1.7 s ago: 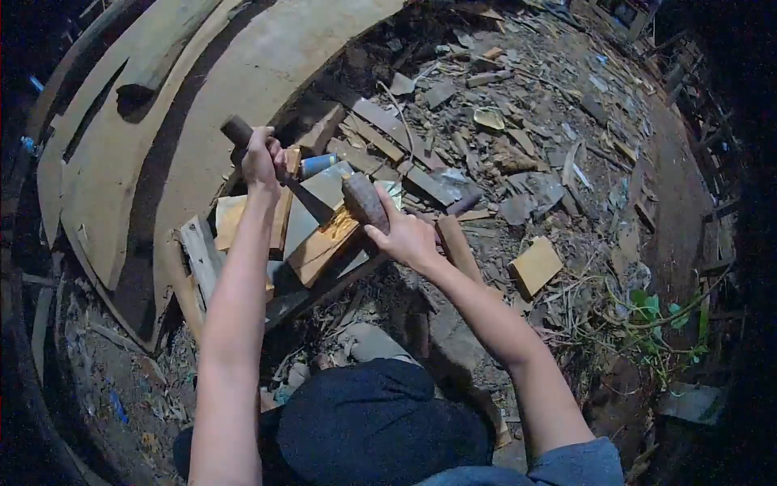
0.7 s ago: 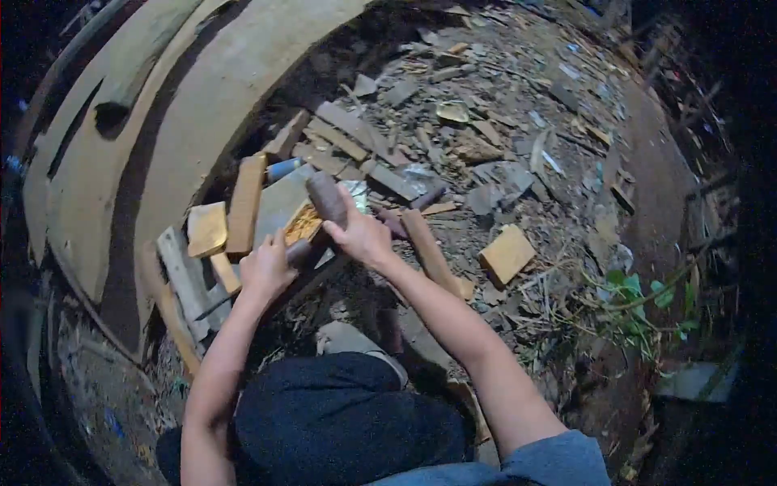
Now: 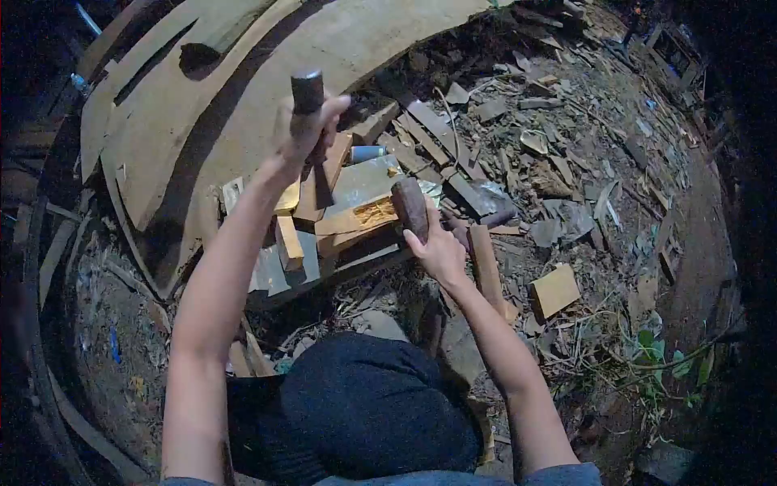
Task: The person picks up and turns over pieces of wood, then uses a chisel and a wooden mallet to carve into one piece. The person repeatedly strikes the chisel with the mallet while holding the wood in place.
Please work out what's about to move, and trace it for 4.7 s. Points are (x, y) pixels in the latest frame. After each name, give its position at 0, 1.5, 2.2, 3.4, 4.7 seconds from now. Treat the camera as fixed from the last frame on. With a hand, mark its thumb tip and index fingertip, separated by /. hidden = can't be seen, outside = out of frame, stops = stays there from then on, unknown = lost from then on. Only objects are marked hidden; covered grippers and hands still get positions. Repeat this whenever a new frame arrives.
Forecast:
metal chisel: (313, 134) (354, 125) (348, 138) (354, 144) (322, 161)
dark wooden mallet: (412, 210) (413, 210) (413, 211) (366, 73) (404, 204)
left hand: (350, 106)/(333, 119) (383, 98)/(376, 129) (371, 118)/(366, 134) (375, 136)/(367, 136) (309, 117)/(306, 128)
right hand: (407, 235)/(430, 195) (409, 235)/(432, 195) (411, 234)/(430, 193) (383, 136)/(393, 62) (401, 227)/(423, 189)

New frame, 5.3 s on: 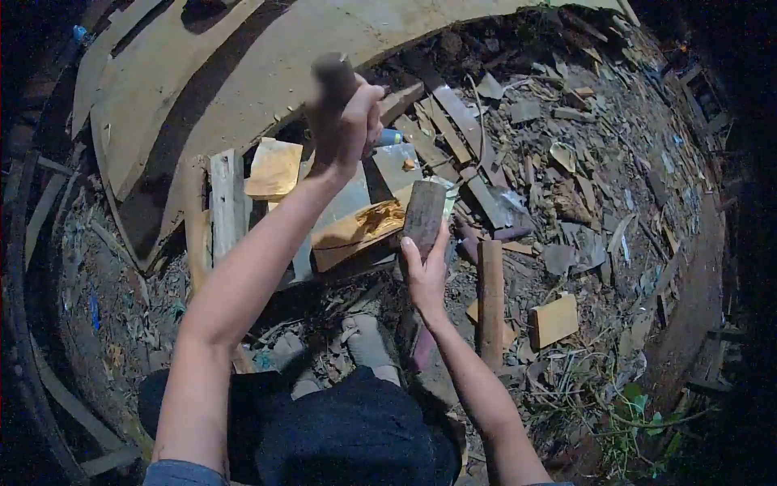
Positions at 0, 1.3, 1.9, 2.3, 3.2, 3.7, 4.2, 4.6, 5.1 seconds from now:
metal chisel: (338, 103) (382, 107) (389, 133) (389, 127) (297, 163) (335, 253) (307, 229) (339, 109) (349, 113)
dark wooden mallet: (424, 217) (422, 219) (428, 82) (407, 48) (416, 214) (417, 214) (425, 205) stops
wood block with carved groove: (362, 232) (362, 232) (362, 232) (362, 232) (362, 232) (378, 225) (380, 204) (377, 225) (377, 225)
left hand: (380, 89)/(368, 97) (407, 102)/(399, 111) (419, 113)/(411, 105) (420, 125)/(410, 112) (259, 108)/(267, 128) (373, 271)/(356, 221) (361, 220)/(359, 189) (384, 53)/(364, 73) (370, 65)/(365, 91)
right hand: (408, 240)/(447, 213) (408, 243)/(447, 211) (452, 124)/(472, 42) (435, 117)/(456, 11) (411, 245)/(443, 203) (408, 243)/(441, 202) (418, 237)/(446, 193) (413, 235)/(447, 207) (413, 234)/(443, 213)

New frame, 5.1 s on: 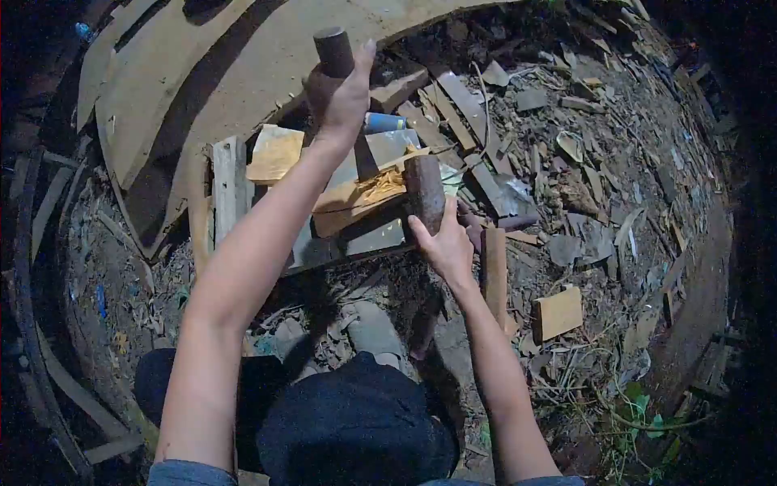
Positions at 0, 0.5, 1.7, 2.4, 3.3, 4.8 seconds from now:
metal chisel: (346, 97) (339, 105) (368, 116) (345, 110) (339, 97) (353, 80)
dark wooden mallet: (425, 192) (425, 192) (359, 26) (428, 130) (415, 184) (417, 185)
left hand: (366, 49)/(363, 76) (362, 60)/(357, 84) (406, 98)/(392, 80) (371, 73)/(364, 87) (340, 42)/(337, 65) (377, 53)/(369, 74)
right hand: (413, 219)/(445, 199) (414, 220)/(446, 197) (387, 92)/(427, 21) (418, 170)/(446, 144) (406, 215)/(440, 192) (408, 215)/(442, 191)

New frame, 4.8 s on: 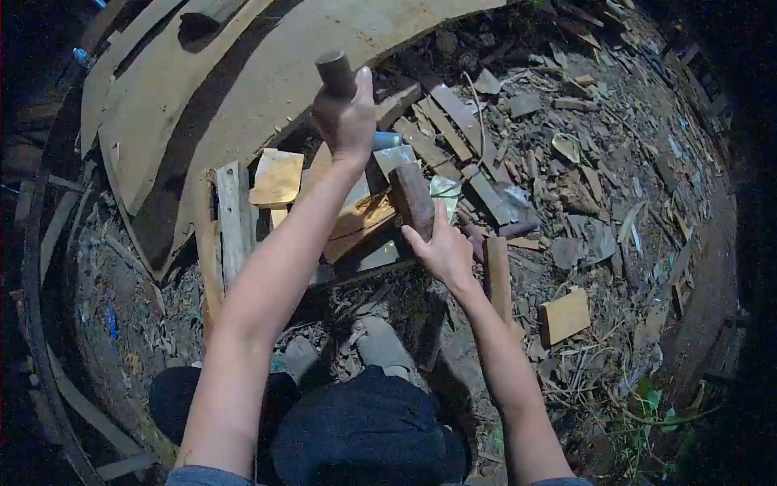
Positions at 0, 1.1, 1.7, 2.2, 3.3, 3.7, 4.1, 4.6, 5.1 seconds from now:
metal chisel: (345, 103) (378, 114) (371, 122) (358, 116) (335, 124) (338, 132) (348, 134) (342, 149) (342, 133)
dark wooden mallet: (414, 200) (521, 33) (455, 85) (422, 206) stops
left hand: (365, 75)/(359, 96) (405, 96)/(393, 97) (399, 111)/(389, 110) (380, 83)/(379, 100) (360, 90)/(353, 114) (358, 94)/(353, 120) (375, 102)/(365, 115) (373, 119)/(366, 146) (374, 107)/(368, 117)
right hand: (407, 231)/(440, 204) (466, 92)/(495, 57) (446, 136)/(465, 110) (415, 237)/(449, 209) (411, 237)/(446, 216) stops

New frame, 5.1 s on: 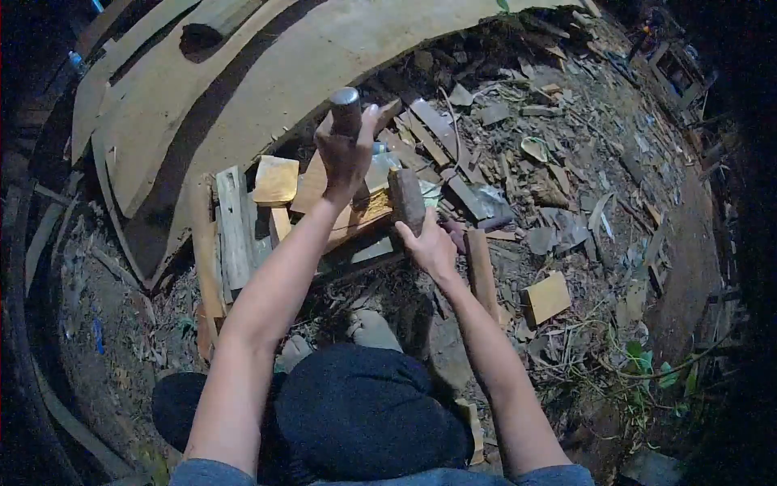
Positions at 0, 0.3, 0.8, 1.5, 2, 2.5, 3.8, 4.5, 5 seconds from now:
metal chisel: (347, 131) (352, 133) (348, 153) (347, 134) (353, 134) (342, 123) (369, 155) (371, 170) (364, 137)
dark wooden mallet: (408, 200) (408, 200) (379, 102) (409, 115) (413, 201) (413, 200) (369, 87) (399, 121) (413, 197)
left hand: (375, 110)/(368, 119) (382, 113)/(372, 130) (366, 132)/(358, 131) (372, 125)/(361, 119) (371, 95)/(359, 110) (362, 80)/(357, 100) (388, 143)/(378, 131) (387, 131)/(383, 111) (400, 128)/(389, 137)
right hand: (399, 226)/(432, 209) (403, 224)/(433, 209) (387, 138)/(423, 104) (398, 162)/(425, 127) (408, 227)/(436, 209) (407, 228)/(433, 211) (383, 151)/(425, 95) (414, 176)/(443, 119) (409, 224)/(436, 203)

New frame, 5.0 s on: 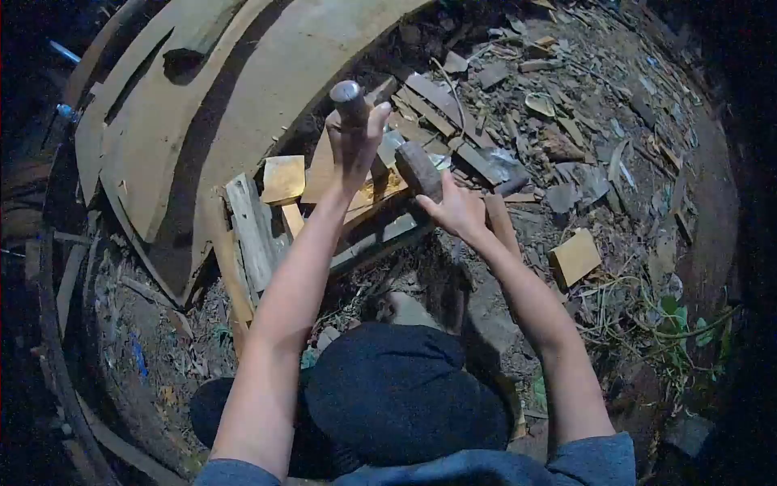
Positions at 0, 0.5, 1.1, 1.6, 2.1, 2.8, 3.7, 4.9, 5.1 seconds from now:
metal chisel: (353, 122) (342, 124) (329, 129) (344, 122) (349, 119) (362, 143) (358, 127) (325, 135) (341, 135)
dark wooden mallet: (420, 173) (420, 175) (414, 169) (415, 171) (415, 170) (349, 99) (427, 139) (416, 175) (417, 176)
left hand: (387, 106)/(378, 117) (381, 106)/(370, 118) (335, 80)/(337, 113) (361, 87)/(358, 105) (375, 90)/(367, 103) (383, 112)/(378, 116) (388, 111)/(381, 118) (353, 104)/(347, 124) (369, 111)/(363, 125)
right hand: (420, 200)/(445, 175) (422, 204)/(447, 181) (411, 197)/(438, 175) (411, 197)/(438, 176) (414, 197)/(439, 181) (390, 127)/(404, 71) (422, 169)/(448, 150) (414, 202)/(441, 182) (415, 203)/(442, 184)

